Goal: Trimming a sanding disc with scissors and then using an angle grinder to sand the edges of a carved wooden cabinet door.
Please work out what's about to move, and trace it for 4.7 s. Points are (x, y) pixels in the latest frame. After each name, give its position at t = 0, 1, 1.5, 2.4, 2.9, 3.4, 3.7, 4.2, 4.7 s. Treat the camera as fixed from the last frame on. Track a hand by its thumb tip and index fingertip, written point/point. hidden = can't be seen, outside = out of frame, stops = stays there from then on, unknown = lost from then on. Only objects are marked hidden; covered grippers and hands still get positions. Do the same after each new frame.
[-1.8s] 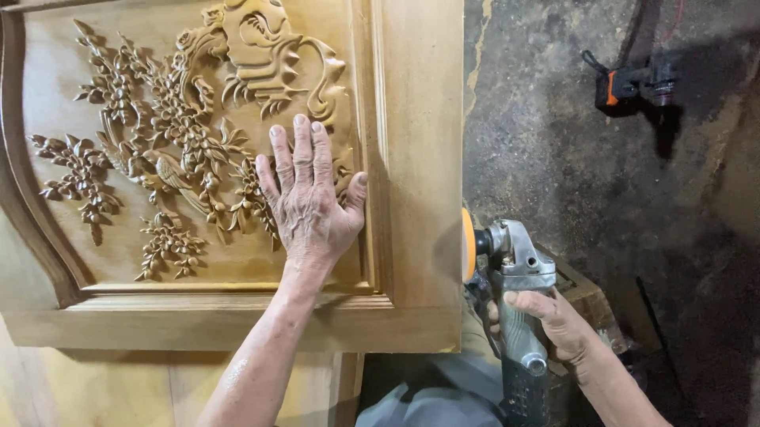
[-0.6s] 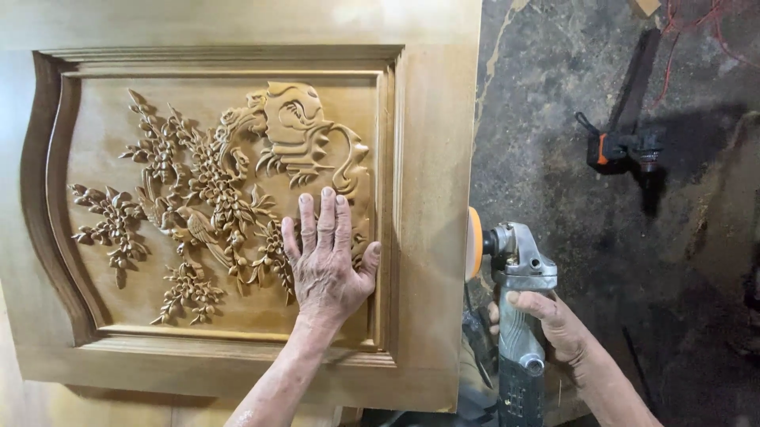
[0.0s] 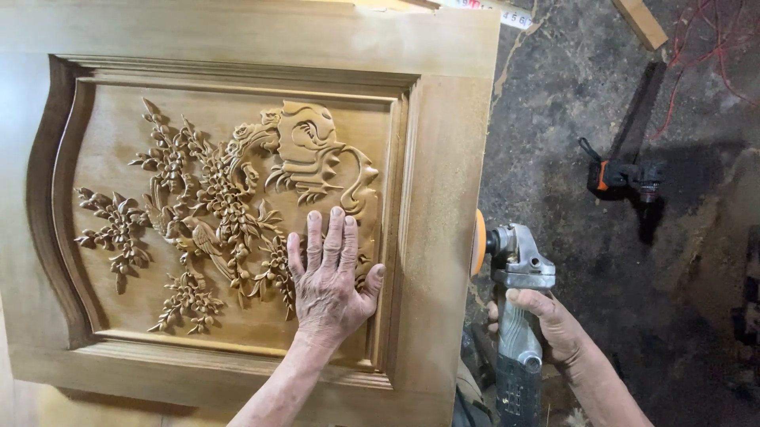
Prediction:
angle grinder with orange sanding pad: (520, 302) (521, 322) (516, 343) outside (500, 399) (519, 312) (528, 271) (530, 271) (512, 360)
left hand: (382, 264)/(351, 219) (382, 265)/(351, 220) (379, 265)/(349, 220) (378, 271)/(348, 228) (380, 270)/(352, 225) (385, 267)/(363, 222) stops
right hand: (509, 293)/(497, 293) (510, 314)/(496, 307) (507, 337)/(491, 339) (484, 424)/(474, 418) (491, 398)/(481, 395) (502, 309)/(496, 309) (513, 264)/(502, 260) (513, 266)/(508, 259) (495, 361)/(492, 344)

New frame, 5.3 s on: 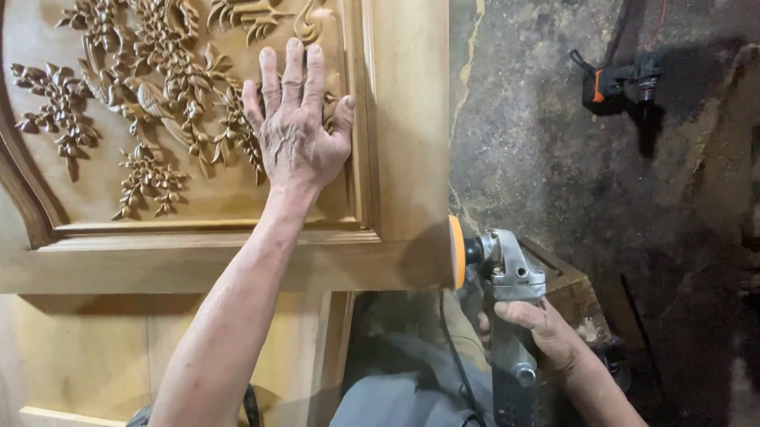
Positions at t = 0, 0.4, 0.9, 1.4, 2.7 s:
angle grinder with orange sanding pad: (513, 314) (511, 338) (508, 334) (508, 305) (511, 97)
right hand: (495, 306)/(480, 305) (496, 333)/(482, 345) (493, 328)/(481, 334) (492, 298)/(480, 311) (500, 93)/(488, 91)

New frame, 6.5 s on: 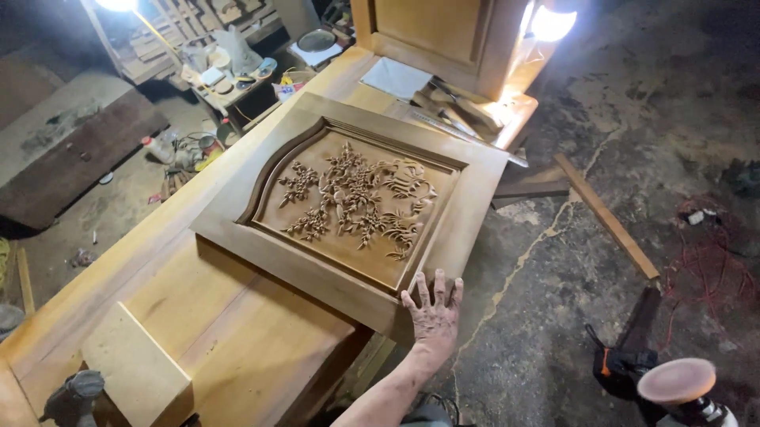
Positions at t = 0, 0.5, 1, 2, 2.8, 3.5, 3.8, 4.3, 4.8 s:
carved wooden cabinet door: (351, 199) (338, 243) (329, 276) (319, 274) (324, 260) (327, 255) stops
angle grinder with orange sanding pad: hidden hidden (590, 313) (596, 382) (579, 303) (599, 344) (628, 373) (669, 403) outside
left hand: (443, 318)/(459, 279) (416, 416)/(407, 376) outside (447, 366)/(467, 322) (444, 347)/(467, 329) (446, 344)/(472, 327) (533, 373)/(536, 353) (629, 420)/(627, 380) (461, 396)/(460, 378)

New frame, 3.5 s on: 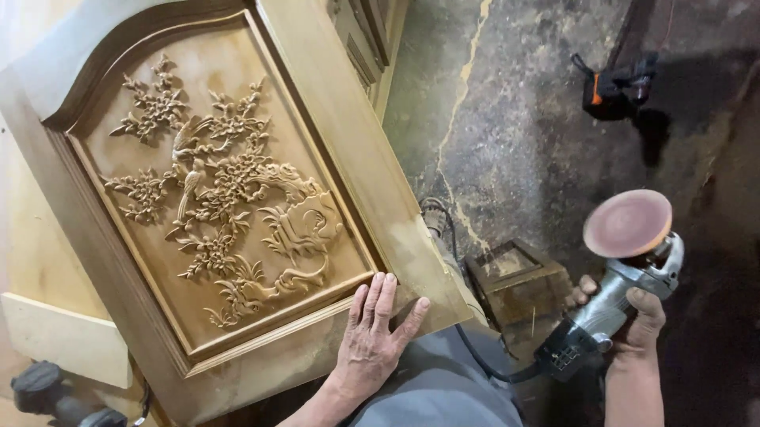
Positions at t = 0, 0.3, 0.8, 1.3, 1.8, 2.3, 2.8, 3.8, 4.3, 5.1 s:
carved wooden cabinet door: (220, 184) (231, 184) (231, 184) (231, 184) (233, 195) (224, 200) (233, 205) (238, 173) (301, 118) (344, 82)
angle grinder with orange sanding pad: (615, 299) (656, 334) (708, 392) (602, 341) (576, 336) (555, 346) outside stops
left hand: (391, 318)/(426, 301) (501, 393)/(510, 364) (626, 400)/(641, 345) (405, 393)/(406, 370) (359, 371)/(358, 358) (355, 377)/(355, 362) (310, 383)/(301, 365) (282, 347)/(287, 339) (256, 353)/(244, 295) (221, 267)/(230, 215)
right hand: (632, 295)/(608, 265) (675, 346)/(640, 319) (708, 378)/(699, 358) (565, 319)/(591, 328) (547, 311)/(551, 333) (532, 319)/(532, 336) (546, 246)/(558, 249) (356, 125)/(367, 129) (430, 178)/(435, 179) (437, 178)/(433, 183)

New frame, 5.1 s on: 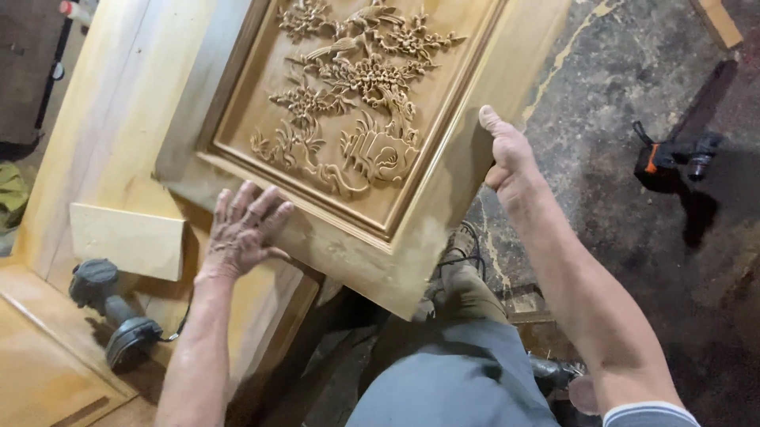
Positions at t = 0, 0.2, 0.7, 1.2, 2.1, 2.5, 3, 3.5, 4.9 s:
carved wooden cabinet door: (362, 74) (351, 84) (332, 110) (285, 100) (259, 89) (250, 91) (253, 98) (238, 110) (258, 116)
angle grinder with orange sanding pad: (558, 375) (558, 375) (558, 375) (558, 375) (558, 375) (558, 375) (558, 375) (585, 354) (650, 313)
left hand: (292, 259)/(292, 205) (262, 243)/(256, 200) (396, 299)/(368, 273) (274, 284)/(254, 258) (153, 259)/(155, 225) (151, 265)/(151, 234) (151, 260)/(138, 235) (143, 270)/(128, 233) (453, 332)/(441, 331)
right hand: (482, 107)/(476, 121) (464, 128)/(462, 137) (562, 22)/(539, 28) (490, 112)/(480, 120) (451, 228)/(452, 223) (450, 228)/(430, 239) (455, 242)/(447, 251) (566, 342)/(561, 358) (628, 297)/(629, 296)

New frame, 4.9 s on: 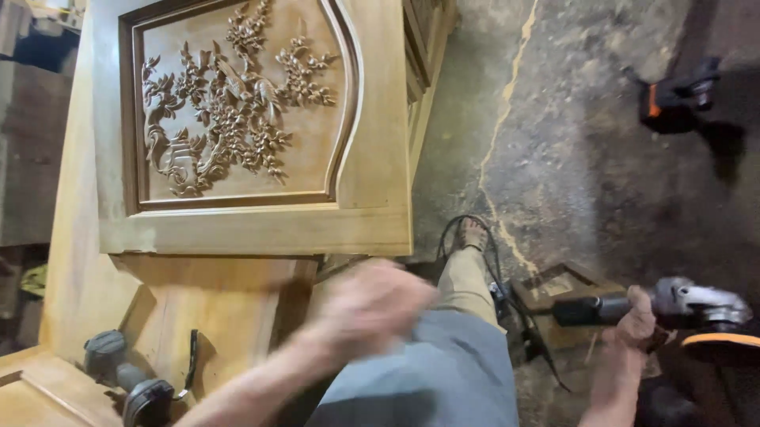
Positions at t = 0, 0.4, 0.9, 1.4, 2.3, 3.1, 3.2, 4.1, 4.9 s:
angle grinder with orange sanding pad: (659, 308) (693, 351) (695, 251) (695, 217) (510, 335) (508, 336) (511, 336) (505, 332) (501, 305)
left hand: (412, 309)/(399, 308) (553, 380)/(580, 307) (563, 277)/(545, 216) (481, 227)/(484, 229) (357, 134)/(338, 95) (353, 132)/(344, 98) stops
right hand: (634, 291)/(635, 290) (718, 403)/(726, 314) outside/(725, 218) (648, 233)/(625, 234) (473, 313)/(472, 309) (466, 308)/(468, 302) (471, 309)/(477, 298) (461, 301)/(459, 304) (457, 272)/(456, 277)

